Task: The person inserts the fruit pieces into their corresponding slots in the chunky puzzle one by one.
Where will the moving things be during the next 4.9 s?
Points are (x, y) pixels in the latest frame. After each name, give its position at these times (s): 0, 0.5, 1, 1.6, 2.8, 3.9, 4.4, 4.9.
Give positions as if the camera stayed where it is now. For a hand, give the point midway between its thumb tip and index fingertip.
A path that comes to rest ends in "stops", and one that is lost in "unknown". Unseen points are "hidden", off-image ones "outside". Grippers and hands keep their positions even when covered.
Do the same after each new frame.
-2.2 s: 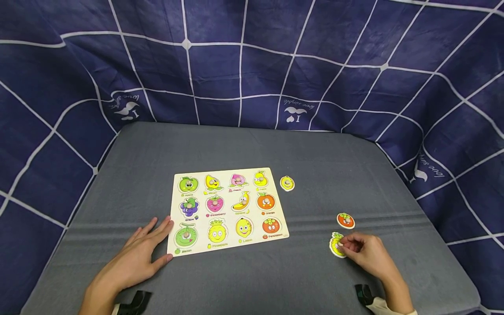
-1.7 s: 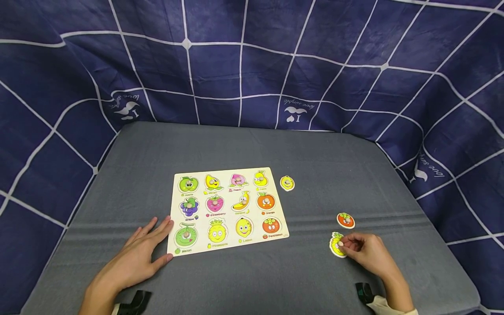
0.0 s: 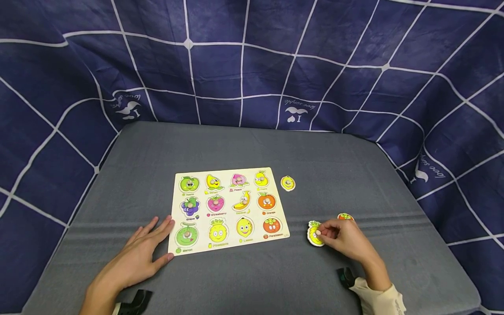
yellow pineapple puzzle piece: (316, 234) (305, 230) (293, 230) (289, 228) (269, 228) (251, 226) (241, 225) (230, 226)
right hand: (317, 239) (305, 236) (294, 234) (290, 232) (269, 232) (251, 229) (240, 229) (229, 231)

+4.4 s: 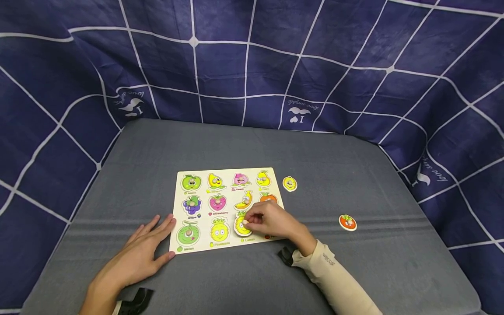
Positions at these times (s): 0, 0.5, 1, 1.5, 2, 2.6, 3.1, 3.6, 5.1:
yellow pineapple puzzle piece: (243, 225) (232, 226) (223, 230) stops
right hand: (241, 228) (231, 230) (222, 233) (218, 233) (219, 233) (219, 232) (226, 224) (243, 216) (290, 185)

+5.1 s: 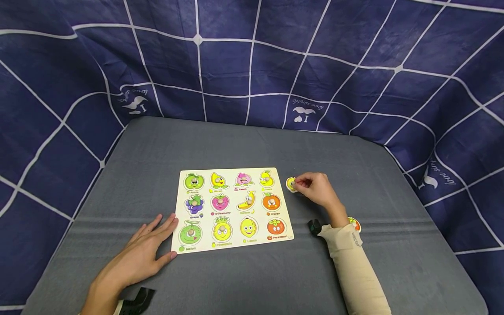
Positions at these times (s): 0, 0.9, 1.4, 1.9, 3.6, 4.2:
yellow lemon puzzle piece: (293, 185) (293, 185) (293, 184) (291, 185) (274, 197) (265, 204)
right hand: (293, 186) (294, 186) (293, 186) (291, 188) (274, 199) (264, 209)

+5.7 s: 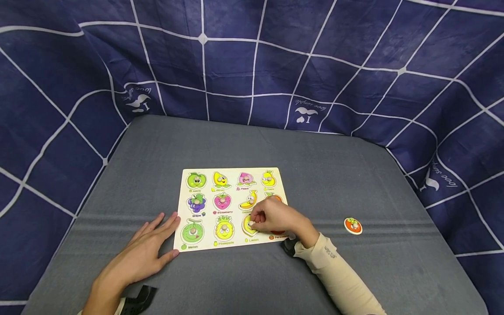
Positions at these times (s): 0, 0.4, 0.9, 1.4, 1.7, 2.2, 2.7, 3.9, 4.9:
right hand: (249, 230) (248, 232) (249, 232) (257, 229) (267, 226) (287, 222) (305, 219) (350, 223) (357, 230)

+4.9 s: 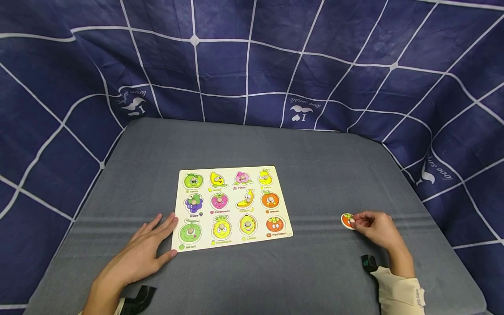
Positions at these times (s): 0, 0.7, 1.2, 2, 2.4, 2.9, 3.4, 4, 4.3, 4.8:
orange persimmon puzzle piece: (350, 221) (347, 220) (338, 217) (323, 217) (317, 218) (307, 219) (296, 219) (284, 221) (278, 223) (274, 224)
right hand: (354, 226) (352, 224) (343, 221) (327, 222) (320, 222) (310, 223) (298, 223) (286, 226) (281, 227) (275, 229)

